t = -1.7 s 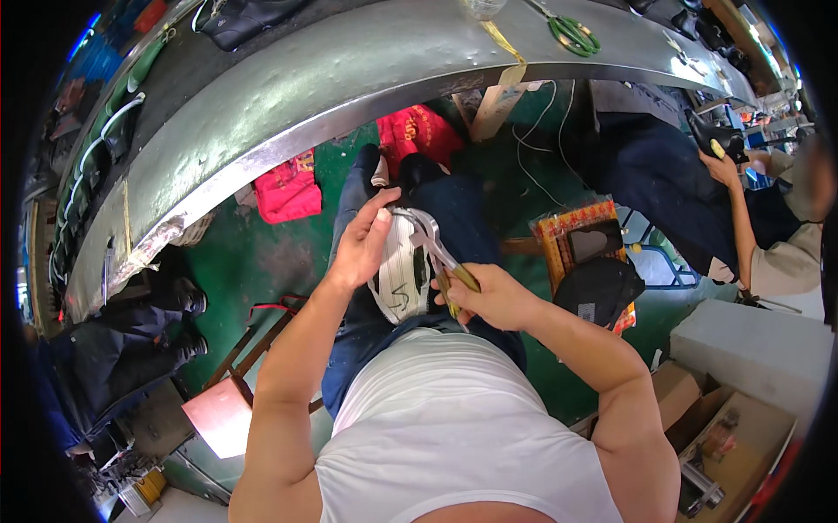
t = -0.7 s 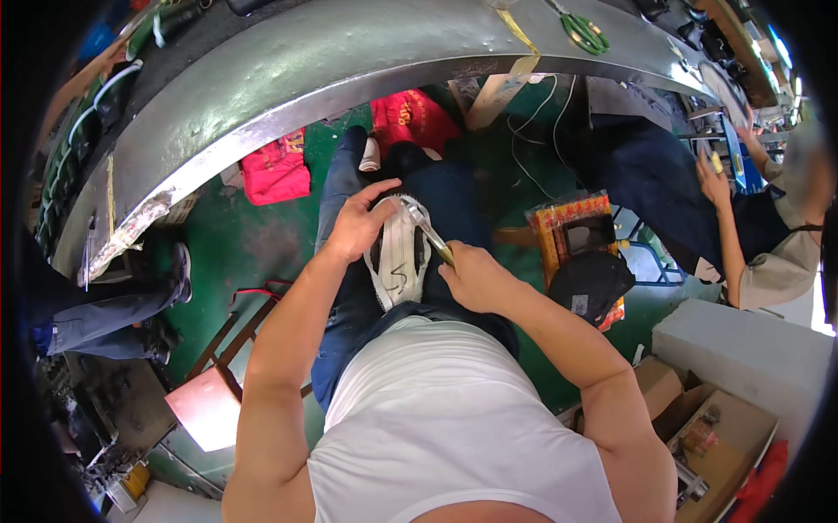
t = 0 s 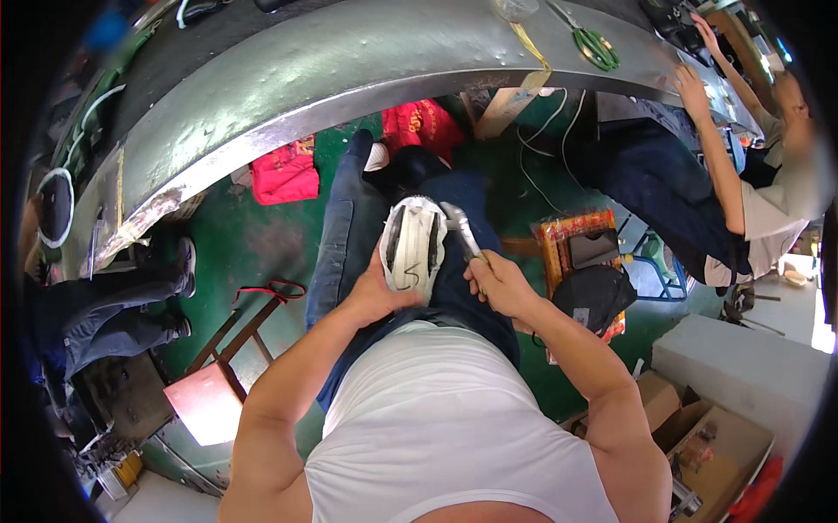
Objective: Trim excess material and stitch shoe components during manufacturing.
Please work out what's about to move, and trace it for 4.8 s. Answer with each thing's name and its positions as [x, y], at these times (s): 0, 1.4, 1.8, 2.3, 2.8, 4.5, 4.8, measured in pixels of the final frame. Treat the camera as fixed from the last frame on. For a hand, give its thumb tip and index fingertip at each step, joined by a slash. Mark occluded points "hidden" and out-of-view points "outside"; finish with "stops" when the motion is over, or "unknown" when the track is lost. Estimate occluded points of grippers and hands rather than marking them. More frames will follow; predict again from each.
metal lasting pliers with yellowish handles: [466, 235] [466, 264] [459, 252] [468, 265] [467, 258] [492, 277] [479, 282]
black ankle boot with white insole: [412, 248] [441, 255] [440, 250] [444, 251] [443, 252] [409, 237] [409, 241]
left hand: [418, 296]/[391, 237] [423, 243]/[416, 237] [423, 250]/[422, 238] [421, 273]/[422, 268] [414, 250]/[412, 232] [401, 203]/[411, 209] [396, 204]/[411, 211]
right hand: [472, 262]/[470, 274] [474, 291]/[468, 291] [474, 283]/[478, 283] [500, 292]/[490, 260] [505, 273]/[514, 260] [501, 309]/[502, 304] [511, 302]/[507, 277]

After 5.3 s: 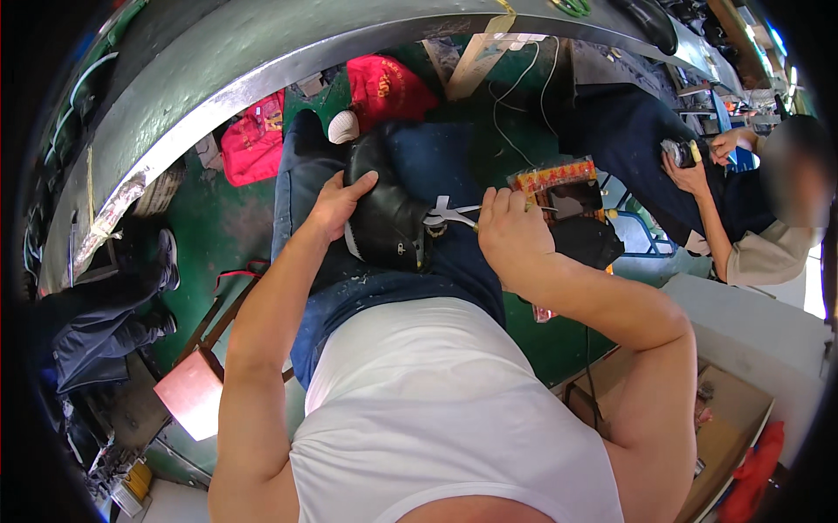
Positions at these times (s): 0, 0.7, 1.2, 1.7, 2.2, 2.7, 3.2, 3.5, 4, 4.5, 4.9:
metal lasting pliers with yellowish handles: [465, 214] [448, 237] [492, 255] [489, 235] [441, 217] [445, 229] [456, 224] [452, 218] [456, 216] [445, 220] [452, 204]
black ankle boot with white insole: [385, 209] [377, 212] [372, 196] [412, 200] [418, 219] [419, 211] [423, 207] [421, 204] [426, 210] [414, 204] [413, 204]
short braided tan cord: [436, 228] [408, 224] [440, 221] [400, 200] [364, 182] [364, 182] [364, 182] [364, 182] [364, 182] hidden hidden
left hand: [375, 172]/[371, 173] [376, 158]/[338, 163] [369, 144]/[340, 156] [409, 212]/[393, 170] [388, 210]/[386, 213] [396, 229]/[393, 222] [400, 229]/[398, 223] [398, 226]/[397, 218] [393, 199]/[389, 179] [413, 231]/[388, 176] [412, 220]/[382, 171]
right hand: [503, 231]/[498, 193] [475, 278]/[482, 271] [513, 298]/[498, 284] [498, 276]/[485, 263] [453, 245]/[444, 251] [479, 261]/[478, 243] [497, 255]/[498, 252] [480, 247]/[476, 245] [486, 249]/[502, 248] [466, 227]/[463, 209] [470, 218]/[465, 193]

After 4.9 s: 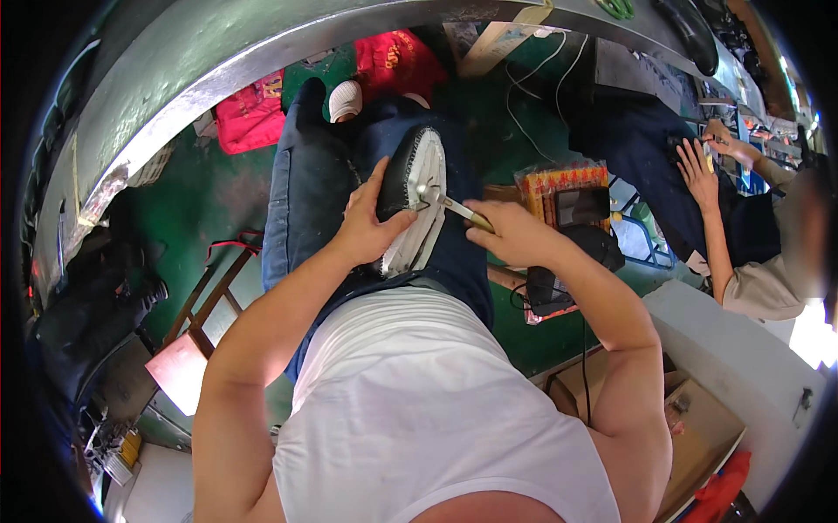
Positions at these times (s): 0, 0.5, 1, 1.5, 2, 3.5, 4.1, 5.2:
metal lasting pliers with yellowish handles: [454, 207] [465, 203] [437, 167] [436, 206] [475, 201] [406, 232] [429, 219] [417, 200]
black ankle boot with white insole: [412, 200] [417, 207] [417, 206] [408, 204] [405, 200] [385, 204] [396, 186] [391, 215]
left hand: [410, 218]/[382, 160] [406, 211]/[413, 167] [407, 209]/[387, 161] [396, 245]/[373, 178] [421, 154]/[391, 146] [401, 254]/[386, 202] [416, 243]/[354, 188] [373, 206]/[354, 169]
right hand: [472, 224]/[469, 196] [466, 228]/[458, 238] [448, 189]/[456, 207] [448, 231]/[463, 231] [484, 210]/[463, 225] [433, 252]/[437, 240] [454, 240]/[452, 207] [442, 223]/[449, 209]

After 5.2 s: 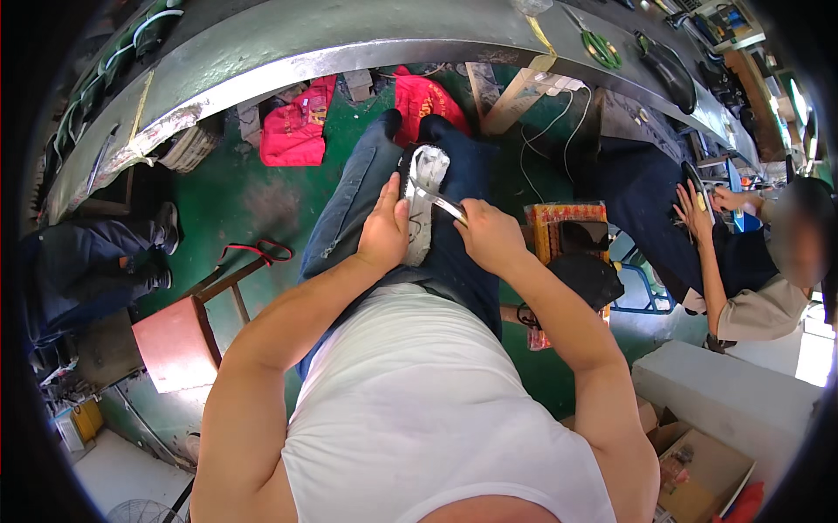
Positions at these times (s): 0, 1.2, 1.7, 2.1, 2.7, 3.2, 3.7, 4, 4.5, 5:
metal lasting pliers with yellowish handles: [441, 204] [446, 185] [475, 128] [473, 44] outside outside outside outside [445, 186] [460, 200]
black ankle boot with white insole: [420, 204] [409, 202] outside outside outside outside outside outside hidden hidden
black ankle boot with white insole: hidden hidden outside outside outside outside outside [214, 51] [223, 30] [223, 30]
black ankle boot with white insole: hidden hidden hidden outside outside outside outside outside [414, 182] [418, 193]
left hand: [404, 200]/[393, 168] [409, 204]/[381, 184] outside outside outside outside outside [168, 75]/[174, 80] [406, 218]/[379, 157] [428, 151]/[425, 139]
right hand: [460, 227]/[467, 216] [450, 208]/[458, 221] [479, 148]/[490, 130] [484, 60]/[498, 36] outside outside outside outside [446, 214]/[450, 220] [452, 217]/[448, 229]

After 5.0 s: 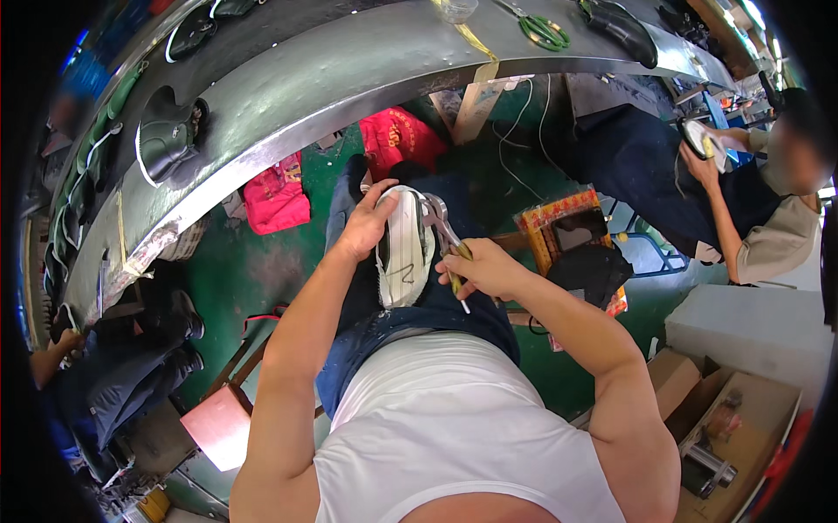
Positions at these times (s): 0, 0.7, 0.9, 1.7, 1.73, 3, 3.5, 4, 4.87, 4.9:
metal lasting pliers with yellowish handles: [446, 238] [455, 260] [439, 252] [415, 232] [416, 233] [435, 274] [434, 284] [432, 254] [423, 232] [423, 232]
black ankle boot with white insole: [403, 246] [398, 261] [396, 261] [389, 255] [390, 256] [409, 251] [410, 252] [425, 250] [412, 240] [412, 241]
left hand: [403, 197]/[397, 182] [392, 240]/[363, 189] [387, 233]/[369, 192] [375, 214]/[375, 191] [375, 215]/[377, 193] [403, 289]/[375, 250] [415, 290]/[378, 250] [415, 272]/[392, 249] [389, 247]/[379, 236] [391, 248]/[380, 236]
right hand: [443, 258]/[443, 268] [457, 290]/[451, 290] [442, 284]/[434, 283] [417, 248]/[428, 246] [419, 252]/[430, 249] [461, 290]/[452, 267] [458, 301]/[449, 284] [470, 270]/[471, 257] [449, 245]/[445, 229] [448, 243]/[445, 227]

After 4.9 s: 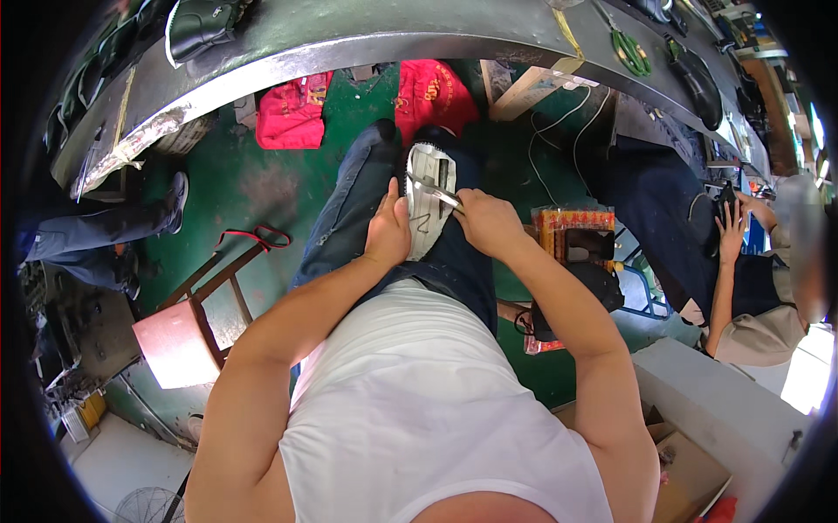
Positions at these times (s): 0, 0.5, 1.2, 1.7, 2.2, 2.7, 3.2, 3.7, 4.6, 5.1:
metal lasting pliers with yellowish handles: [439, 195] [451, 157] [437, 219] [504, 221] [468, 239] [464, 231] [464, 222] [450, 238] [455, 216] [479, 214]
black ankle boot with white insole: [427, 200] [430, 199] [431, 204] [426, 164] [422, 210] [441, 209] [440, 212] [432, 205] [438, 204] [440, 204]
left hand: [400, 201]/[391, 185] [416, 213]/[419, 179] [412, 230]/[389, 198] [388, 202]/[392, 133] [406, 230]/[403, 194] [420, 229]/[424, 224] [407, 217]/[411, 198] [415, 208]/[410, 180] [423, 214]/[424, 170] [429, 211]/[441, 175]
right hand: [461, 214]/[463, 197] [459, 182]/[465, 196] [447, 235]/[462, 241] [495, 233]/[488, 239] [477, 274]/[477, 265] [485, 263]/[493, 257] [495, 247]/[506, 240] [455, 261]/[460, 252] [453, 237]/[452, 249] [484, 236]/[480, 245]

